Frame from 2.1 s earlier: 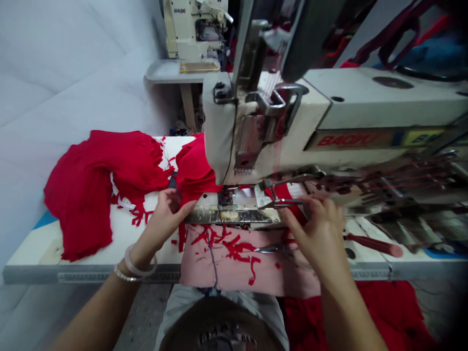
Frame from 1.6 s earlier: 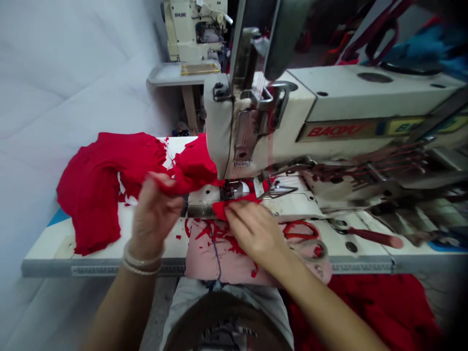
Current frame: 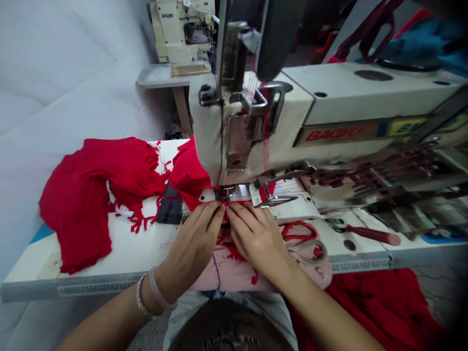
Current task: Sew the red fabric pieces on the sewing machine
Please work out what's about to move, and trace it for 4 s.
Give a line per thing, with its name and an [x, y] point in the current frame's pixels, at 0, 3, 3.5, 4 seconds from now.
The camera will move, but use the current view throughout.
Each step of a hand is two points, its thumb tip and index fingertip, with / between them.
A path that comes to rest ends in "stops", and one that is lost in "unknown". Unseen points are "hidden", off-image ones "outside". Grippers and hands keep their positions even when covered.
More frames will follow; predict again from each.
left hand: [214, 226]/[225, 208] [194, 244]/[180, 249] [182, 282]/[179, 286] [174, 234]/[203, 232]
right hand: [233, 223]/[225, 209] [290, 240]/[285, 219] [296, 236]/[285, 226] unknown

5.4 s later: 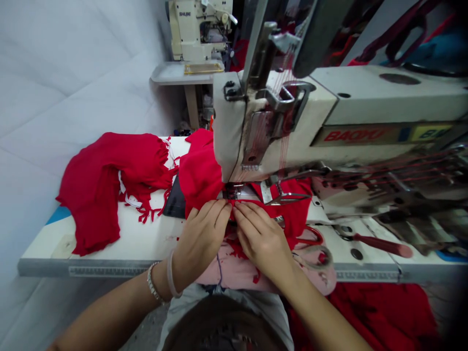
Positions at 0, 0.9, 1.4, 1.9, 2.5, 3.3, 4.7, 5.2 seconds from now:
red fabric piece: [201, 175] [198, 174] [199, 167] [195, 166] [200, 170] [198, 171] [205, 153] [205, 153]
red fabric piece: hidden hidden hidden hidden hidden hidden [117, 153] [154, 162]
left hand: [224, 219]/[231, 205] [220, 217]/[230, 207] [216, 210]/[213, 197] [142, 191]/[141, 191] [226, 220]/[231, 207] [223, 217]/[231, 204] [119, 133]/[113, 142] unknown
right hand: [240, 224]/[233, 210] [239, 213]/[233, 204] [261, 224]/[258, 215] unknown

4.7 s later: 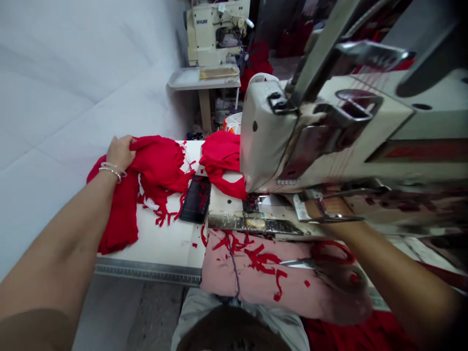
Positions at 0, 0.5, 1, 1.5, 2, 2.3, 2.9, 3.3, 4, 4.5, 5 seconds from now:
red fabric piece: [139, 158] [176, 168] [221, 181] [224, 196] [229, 197] [223, 181] [221, 183] [221, 184] [220, 185] [221, 180] [223, 180]

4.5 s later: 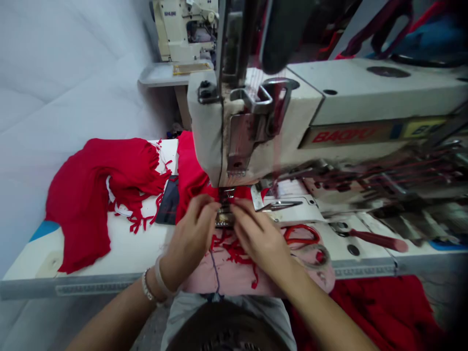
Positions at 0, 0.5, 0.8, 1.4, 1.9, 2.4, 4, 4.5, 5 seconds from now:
red fabric piece: [192, 177] [191, 177] [193, 177] [191, 179] [191, 180] [189, 181] [201, 181] [201, 181] hidden
red fabric piece: hidden hidden hidden hidden hidden hidden [192, 123] [191, 148] [190, 194]
left hand: [210, 214]/[213, 202] [121, 197]/[123, 198] [211, 219]/[219, 212] [213, 228]/[222, 211] [215, 228]/[225, 211] [211, 224]/[222, 208] [176, 106]/[177, 108] [162, 155]/[174, 145] unknown
right hand: [242, 219]/[238, 206] [291, 229]/[275, 220] [233, 228]/[227, 219] [239, 228]/[230, 215] [237, 230]/[227, 216] [234, 222]/[225, 207] unknown

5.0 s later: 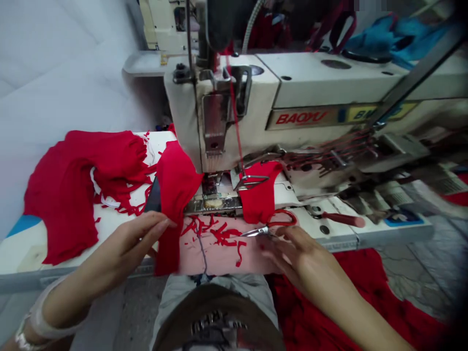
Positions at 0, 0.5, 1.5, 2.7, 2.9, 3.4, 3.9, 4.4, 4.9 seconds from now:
red fabric piece: [178, 182] [175, 183] [178, 170] [177, 172] [177, 172] [177, 160] [172, 165] [179, 166] [180, 167]
right hand: [267, 246]/[269, 241] [283, 223]/[270, 210] [219, 211]/[212, 197] [218, 203]/[213, 191] [218, 201]/[211, 194] [225, 206]/[221, 194] unknown

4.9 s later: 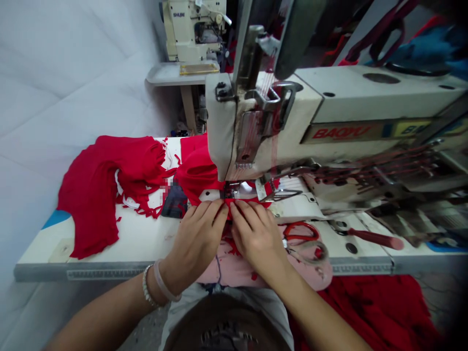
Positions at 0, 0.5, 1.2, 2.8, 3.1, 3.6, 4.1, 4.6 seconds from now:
red fabric piece: hidden hidden hidden [201, 146] [193, 146] [198, 185] [200, 182] [198, 176]
left hand: [219, 221]/[227, 207] [217, 220]/[227, 206] [218, 216]/[228, 204] [208, 135]/[209, 138] [170, 152]/[181, 142] [198, 224]/[183, 224] [129, 193]/[155, 172] [218, 221]/[225, 207]

